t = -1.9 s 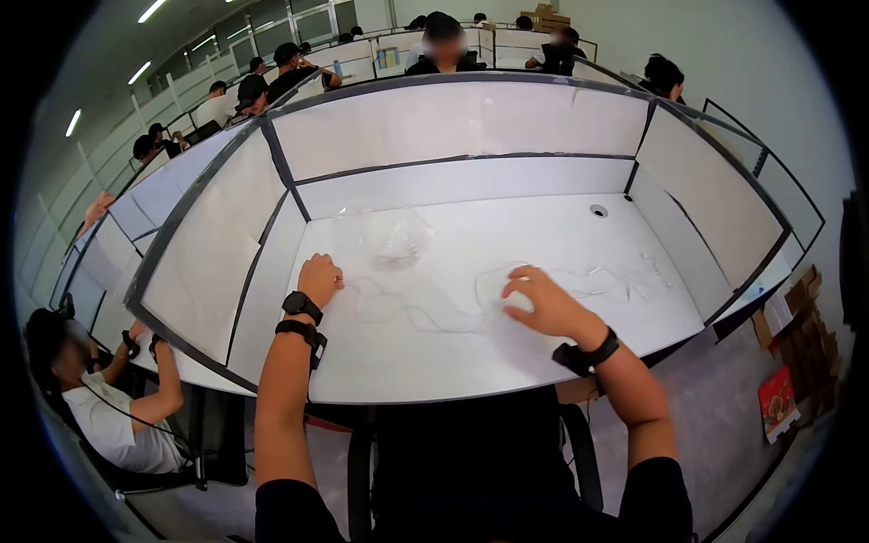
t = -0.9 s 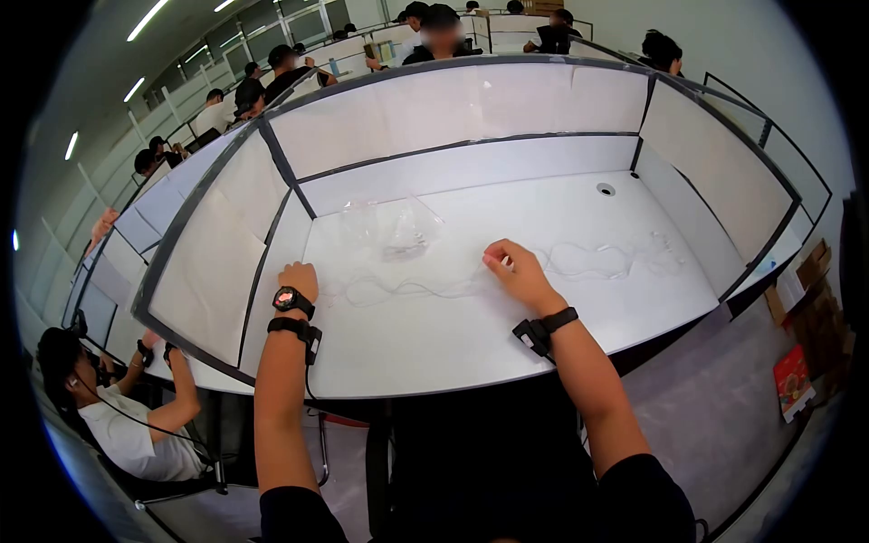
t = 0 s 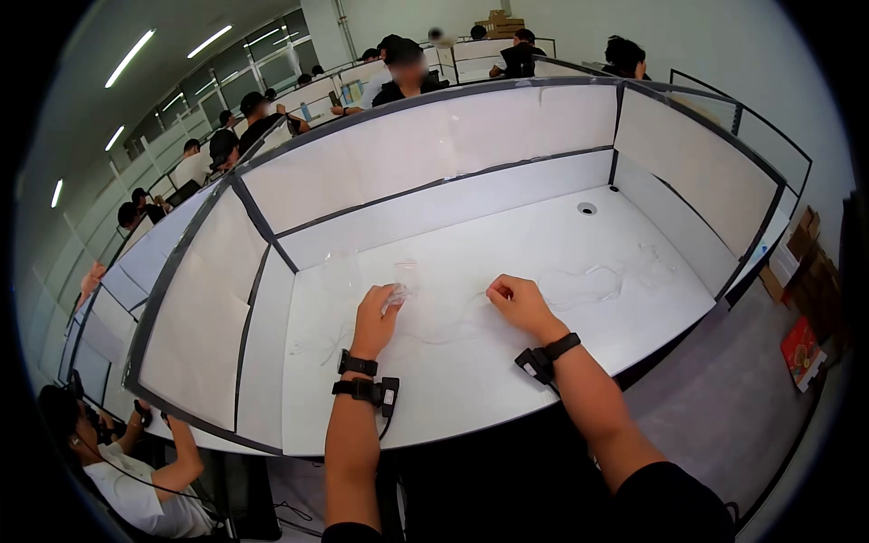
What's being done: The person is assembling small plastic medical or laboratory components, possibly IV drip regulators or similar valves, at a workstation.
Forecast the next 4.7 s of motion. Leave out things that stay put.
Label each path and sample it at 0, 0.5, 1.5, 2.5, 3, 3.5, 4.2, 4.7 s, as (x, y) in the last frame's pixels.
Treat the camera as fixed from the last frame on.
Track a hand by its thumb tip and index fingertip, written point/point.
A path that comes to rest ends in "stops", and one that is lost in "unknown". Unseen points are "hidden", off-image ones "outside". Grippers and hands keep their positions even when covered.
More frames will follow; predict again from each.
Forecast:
bundled white cable: (395, 295) (411, 315) (428, 302) (428, 294) (433, 302) stops
small clear plastic bag: (401, 281) (425, 299) (434, 303) hidden hidden hidden hidden hidden
left hand: (398, 300)/(397, 288) (406, 300)/(421, 313) (416, 298)/(424, 295) (424, 304)/(420, 286) (425, 299)/(429, 293) stops
right hand: (491, 293)/(493, 293) (449, 286)/(445, 276) (452, 298)/(441, 288) (452, 288)/(456, 283) (451, 286)/(450, 286) (444, 299)/(445, 298) (448, 291)/(458, 281) (445, 305)/(444, 297)

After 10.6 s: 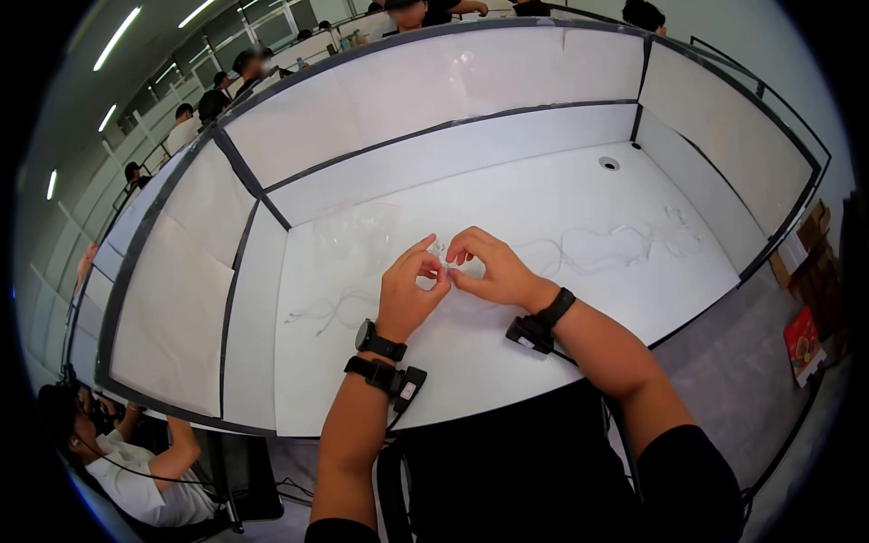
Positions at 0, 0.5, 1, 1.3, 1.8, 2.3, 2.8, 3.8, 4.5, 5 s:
left hand: (442, 272)/(437, 267) (440, 271)/(434, 261) (433, 264)/(426, 253) (434, 263)/(433, 249) (450, 274)/(447, 262) (439, 263)/(437, 253) (433, 260)/(430, 244) (436, 264)/(432, 255) stops
right hand: (455, 275)/(456, 261) (456, 264)/(457, 261) (457, 259)/(453, 256) (458, 251)/(454, 250) (460, 249)/(461, 246) (456, 262)/(457, 252) (456, 260)/(457, 248) (454, 255)/(463, 235) (451, 258)/(451, 252) (453, 261)/(456, 253)

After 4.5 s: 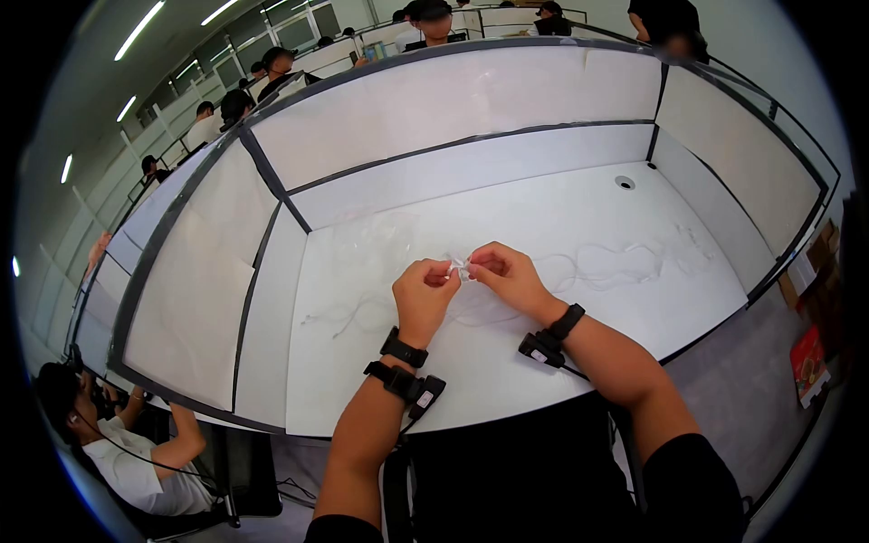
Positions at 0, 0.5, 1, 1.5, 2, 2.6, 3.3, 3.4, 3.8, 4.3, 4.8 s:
right hand: (472, 269)/(472, 263) (474, 272)/(477, 264) (475, 270)/(476, 261) (475, 271)/(478, 263) (474, 274)/(477, 267) (477, 273)/(478, 266) (482, 277)/(482, 264) (479, 275)/(476, 262) (475, 275)/(474, 275) (475, 272)/(472, 281) (474, 267)/(468, 275)

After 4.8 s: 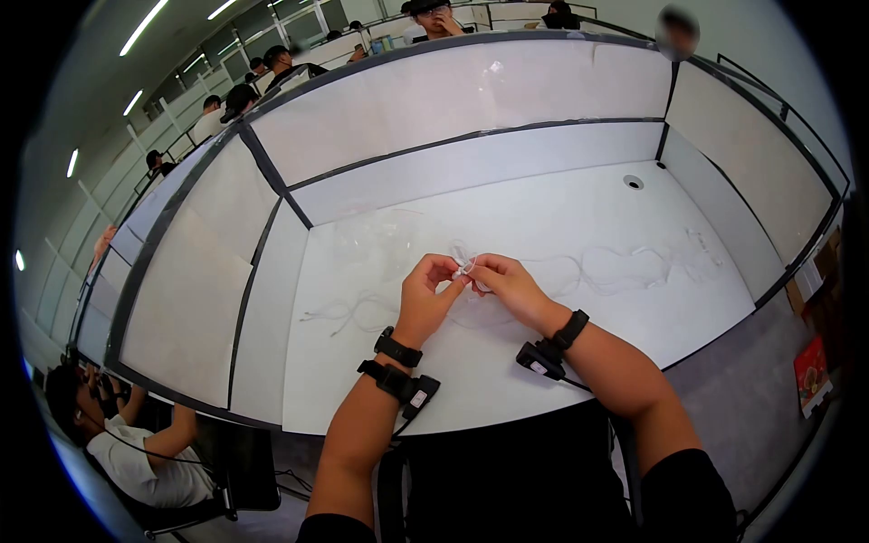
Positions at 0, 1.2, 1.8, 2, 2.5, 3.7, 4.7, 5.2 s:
left hand: (464, 279)/(456, 266) (460, 276)/(455, 265) (453, 269)/(444, 263) (454, 270)/(450, 264) (468, 283)/(468, 283) (457, 273)/(452, 270) (451, 271)/(447, 267) (458, 275)/(459, 271)

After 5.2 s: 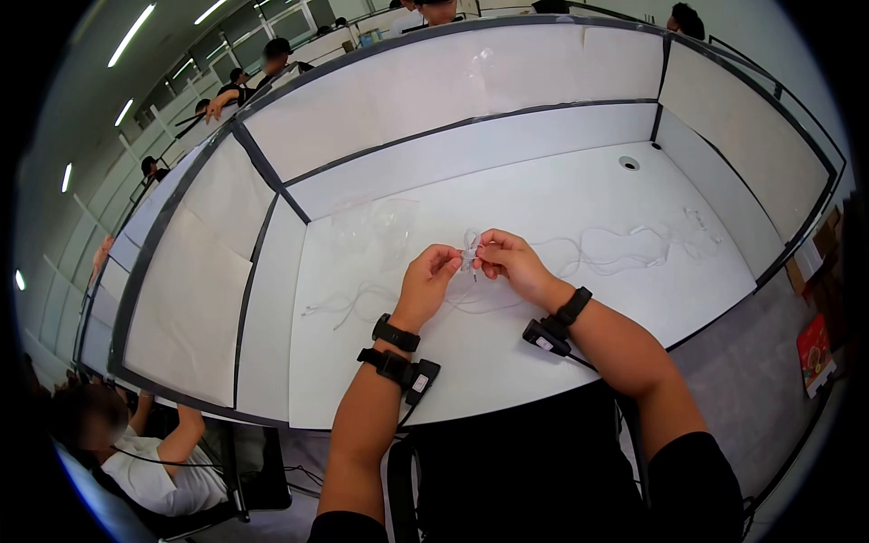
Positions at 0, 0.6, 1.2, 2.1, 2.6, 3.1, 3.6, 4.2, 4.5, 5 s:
right hand: (481, 249)/(478, 250) (473, 257)/(465, 252) (476, 264)/(478, 258) (477, 270)/(489, 264) (479, 259)/(491, 271) (480, 253)/(483, 260) (478, 260)/(472, 249) (478, 254)/(477, 245) (481, 246)/(484, 242) (489, 236)/(490, 238)

